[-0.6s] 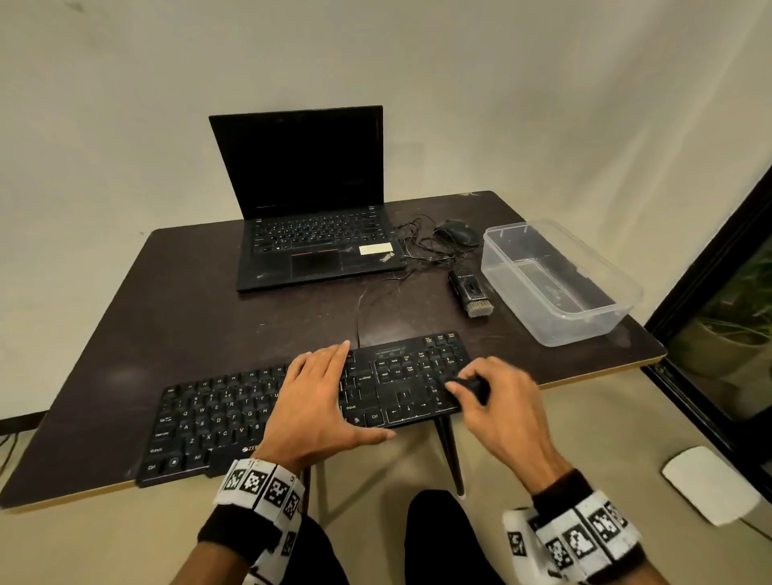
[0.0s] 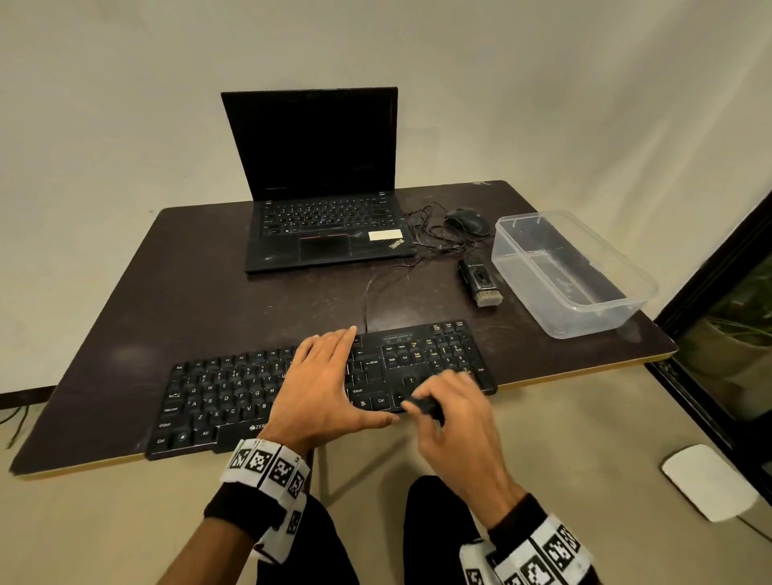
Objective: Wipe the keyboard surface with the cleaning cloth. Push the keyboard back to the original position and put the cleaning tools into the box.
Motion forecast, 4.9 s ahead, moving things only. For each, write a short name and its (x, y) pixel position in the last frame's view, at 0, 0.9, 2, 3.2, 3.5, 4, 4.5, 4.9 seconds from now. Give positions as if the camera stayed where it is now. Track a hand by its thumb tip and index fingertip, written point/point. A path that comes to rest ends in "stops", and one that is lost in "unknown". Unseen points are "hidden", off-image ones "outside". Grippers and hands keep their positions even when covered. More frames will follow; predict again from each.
black cleaning cloth: (427, 409) (438, 367) (471, 317) (486, 352) (482, 405) (535, 373) (512, 336) (513, 325)
left hand: (401, 416)/(355, 323) (400, 418)/(354, 327) (402, 417)/(356, 324) (401, 415)/(353, 320) (401, 417)/(354, 323) (399, 417)/(355, 333) (369, 428)/(324, 341) (245, 452)/(173, 375)
right hand: (411, 403)/(422, 410) (423, 371)/(432, 372) (458, 319)/(458, 317) (476, 345)/(472, 344) (480, 401)/(474, 397) (541, 365)/(536, 353) (505, 344)/(511, 307) (462, 385)/(477, 352)

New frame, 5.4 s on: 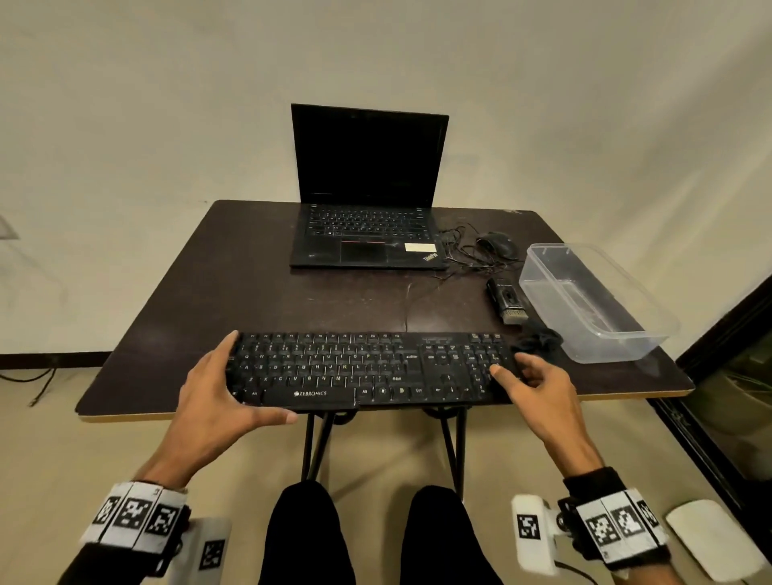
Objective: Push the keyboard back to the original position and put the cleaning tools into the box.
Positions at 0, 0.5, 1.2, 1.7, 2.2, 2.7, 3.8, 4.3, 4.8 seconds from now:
black external keyboard: (369, 369) (372, 280) (374, 281) (376, 284) stops
black cleaning cloth: (538, 341) hidden hidden hidden (542, 328) (541, 350) (655, 264) (606, 320) (619, 321)
small black cleaning brush: (505, 302) (505, 302) (505, 302) (505, 302) (505, 302) (516, 301) (622, 277) (602, 309) hidden
left hand: (297, 425)/(250, 330) (310, 309)/(257, 250) (324, 314)/(273, 259) (330, 313)/(281, 265) (411, 305)/(384, 255) (523, 331)/(507, 275) (636, 296)/(603, 271) (597, 322)/(584, 319) (612, 318)/(588, 283)
right hand: (494, 365)/(517, 350) (464, 275)/(491, 267) (448, 291)/(472, 281) (445, 291)/(475, 279) (520, 324)/(526, 314) (532, 355)/(549, 335) (660, 269)/(656, 264) (614, 318)/(626, 305) (635, 298)/(635, 296)

